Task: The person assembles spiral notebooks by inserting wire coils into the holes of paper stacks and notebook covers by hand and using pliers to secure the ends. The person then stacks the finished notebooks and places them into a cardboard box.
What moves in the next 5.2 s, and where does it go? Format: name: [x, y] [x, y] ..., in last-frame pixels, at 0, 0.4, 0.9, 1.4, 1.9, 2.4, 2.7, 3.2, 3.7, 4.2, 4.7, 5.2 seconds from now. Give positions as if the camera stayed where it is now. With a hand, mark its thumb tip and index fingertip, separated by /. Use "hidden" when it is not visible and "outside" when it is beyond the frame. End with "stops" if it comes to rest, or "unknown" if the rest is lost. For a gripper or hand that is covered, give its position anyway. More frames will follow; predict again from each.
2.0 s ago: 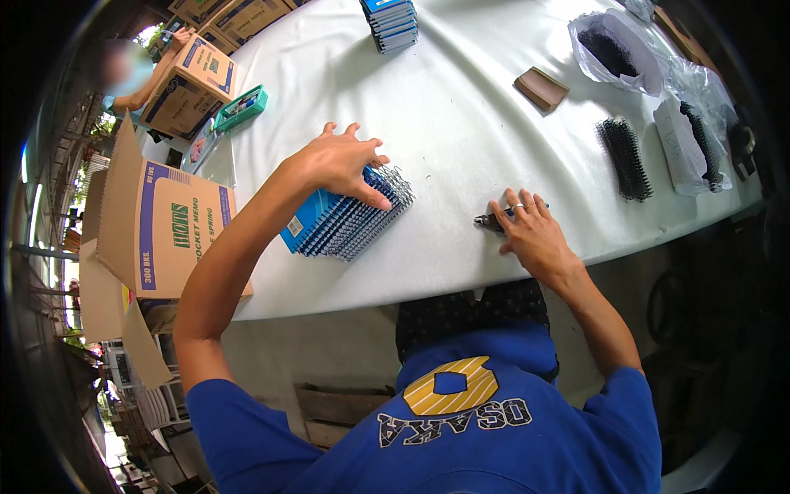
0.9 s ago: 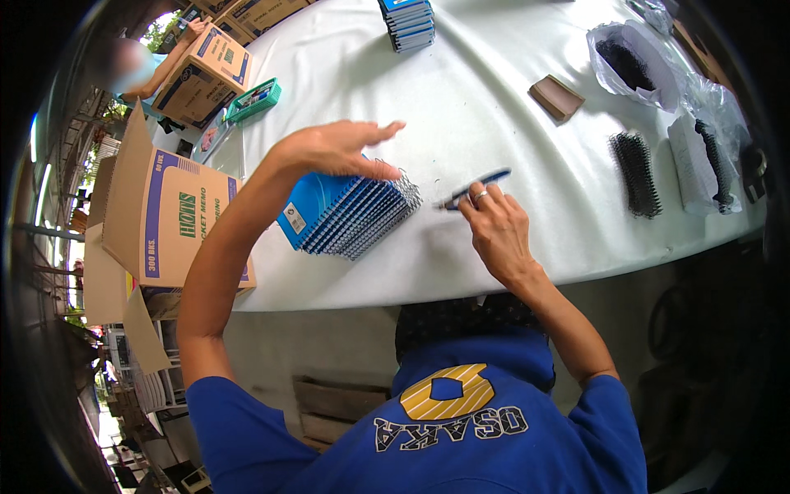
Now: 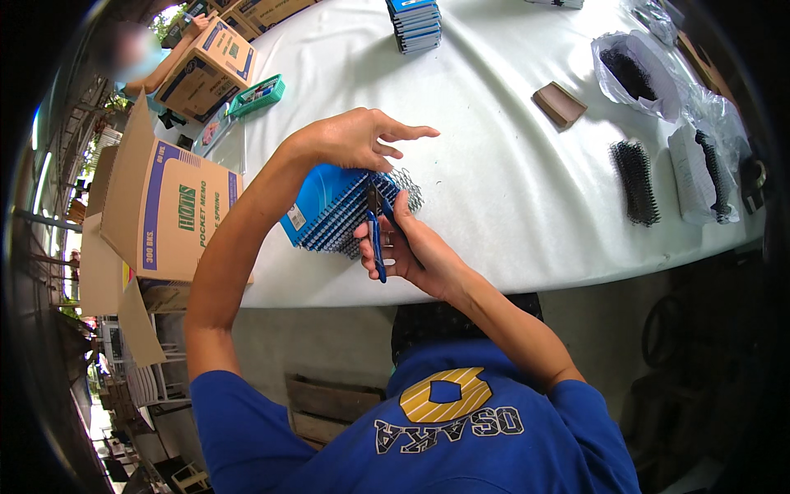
blue-handled cutting pliers: [380, 222] [381, 217] [388, 225] [389, 228] [389, 230] [395, 225] [399, 226] [404, 227] stops
left hand: [384, 168]/[434, 133] [382, 165]/[428, 129] [386, 167]/[427, 125] [387, 165]/[429, 133] [390, 172]/[440, 138] [393, 178]/[446, 148] [395, 179]/[446, 148] [400, 184]/[450, 156] [402, 186]/[454, 161] [401, 187]/[454, 171] stops
right hand: [408, 188]/[361, 238] [406, 181]/[363, 231] [415, 191]/[367, 237] [414, 192]/[371, 239] [412, 196]/[374, 245] [420, 196]/[384, 242] [426, 194]/[388, 239] [427, 196]/[391, 240] [427, 200]/[394, 242] [431, 206]/[394, 249] [428, 206]/[392, 249] [430, 206]/[398, 246]

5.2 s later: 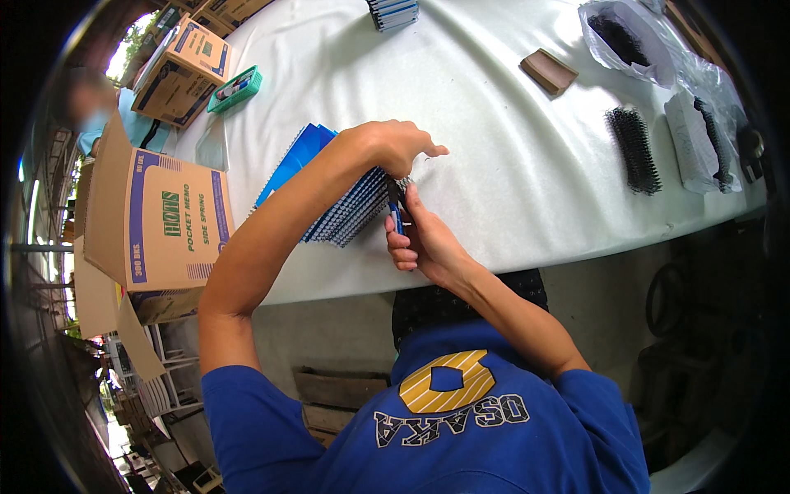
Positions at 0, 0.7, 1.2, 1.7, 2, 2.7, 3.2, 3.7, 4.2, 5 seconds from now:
blue-handled cutting pliers: [397, 214] [400, 215] [401, 218] [403, 216] [404, 225] [408, 230] [408, 226] [407, 231] [410, 226] [514, 169]
left hand: [389, 172]/[443, 148] [391, 174]/[445, 158] [395, 177]/[426, 168] [396, 176]/[405, 169] [398, 179]/[402, 173] [399, 179]/[404, 175] [402, 184]/[407, 178] [403, 186]/[407, 178] [405, 186]/[410, 178] [319, 165]/[317, 111]
right hand: [419, 186]/[388, 231] [418, 187]/[387, 231] [421, 192]/[391, 235] [418, 188]/[393, 231] [422, 195]/[387, 240] [424, 194]/[393, 238] [423, 193]/[397, 236] [419, 195]/[393, 239] [420, 194]/[407, 237] [412, 196]/[408, 177]

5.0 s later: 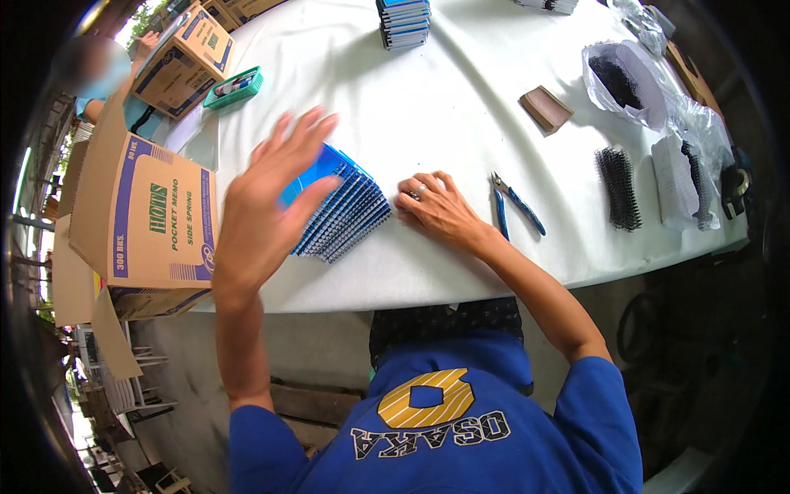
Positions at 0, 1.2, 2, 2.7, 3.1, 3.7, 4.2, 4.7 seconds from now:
blue-handled cutting pliers: [510, 203] [510, 203] [412, 224] [406, 126] [395, 155] [361, 228] [367, 226] [368, 211]
stack of blue spiral notebooks: [336, 207] [317, 192] [337, 163] stops
left hand: [329, 178]/[335, 123] [325, 250]/[312, 236] [354, 220]/[283, 193] [364, 218]/[288, 197] stops
right hand: [405, 217]/[404, 198] [518, 215]/[536, 200] [438, 232]/[420, 206] [405, 109]/[406, 122] [393, 119]/[393, 136] [388, 222]/[372, 219] [405, 224]/[400, 217] [396, 211]/[377, 212]

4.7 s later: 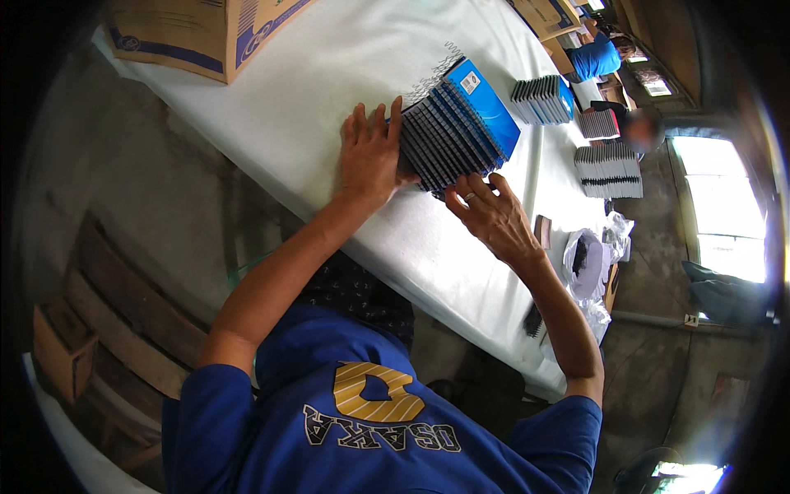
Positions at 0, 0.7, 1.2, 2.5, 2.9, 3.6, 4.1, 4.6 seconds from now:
stack of blue spiral notebooks: [458, 126] [458, 126] [456, 126] [457, 122] [456, 145] [461, 141] stops
left hand: [411, 175]/[396, 98] [427, 175]/[396, 94] [422, 175]/[397, 96] [421, 174]/[396, 96] [523, 116]/[540, 82] [509, 133]/[507, 119] stops
right hand: [464, 207]/[457, 196] [476, 205]/[469, 192] [471, 207]/[468, 196] [461, 216]/[464, 209] [484, 205]/[477, 192] [491, 200]/[484, 187] [486, 208]/[481, 199] [487, 210]/[488, 198]

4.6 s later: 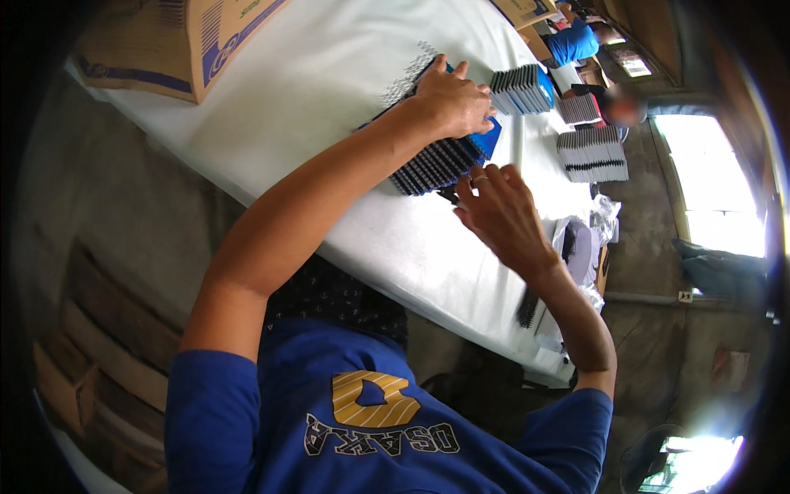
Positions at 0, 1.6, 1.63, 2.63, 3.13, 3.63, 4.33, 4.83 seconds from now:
blue-handled cutting pliers: [454, 193] [483, 188] [479, 189] [479, 191] [494, 182] [497, 178] [484, 180] [491, 180]
right hand: [473, 211]/[473, 199] [498, 200]/[486, 185] [497, 200]/[485, 185] [490, 211]/[494, 201] [510, 187]/[503, 177] [510, 188]/[508, 173] [505, 195]/[512, 186] [513, 201]/[518, 198]

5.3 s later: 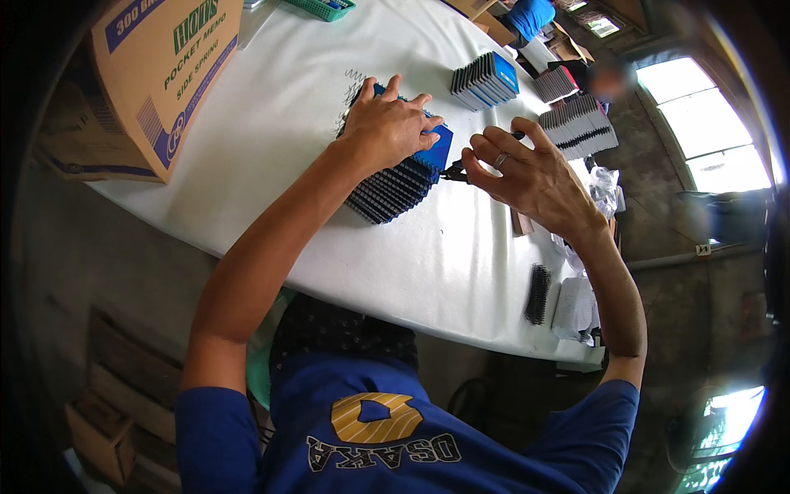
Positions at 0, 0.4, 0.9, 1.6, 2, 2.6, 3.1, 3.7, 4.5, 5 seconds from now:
blue-handled cutting pliers: [469, 170] [455, 181] [471, 249] [471, 249] [471, 249] [471, 249] [471, 249] [471, 249] [465, 245] [430, 242]
stack of blue spiral notebooks: [395, 161] [393, 159] [404, 153] [406, 184] [401, 185] [398, 182] [398, 182] [403, 170] [383, 189] [402, 187]
left hand: [432, 138]/[433, 120] [426, 140]/[430, 121] [420, 108]/[422, 60] [365, 143]/[359, 151] [404, 128]/[387, 154] [295, 90]/[289, 85] [339, 111]/[317, 106] [447, 111]/[399, 150] [406, 204]/[424, 173] [444, 196]/[471, 202]
right hand: [487, 177]/[478, 168] [475, 199]/[485, 191] [459, 164]/[437, 166] [445, 221]/[399, 208] [415, 267]/[437, 237] [509, 166]/[472, 162] [465, 177]/[476, 166] [341, 215]/[363, 170] [461, 256]/[478, 236] [463, 228]/[411, 238]

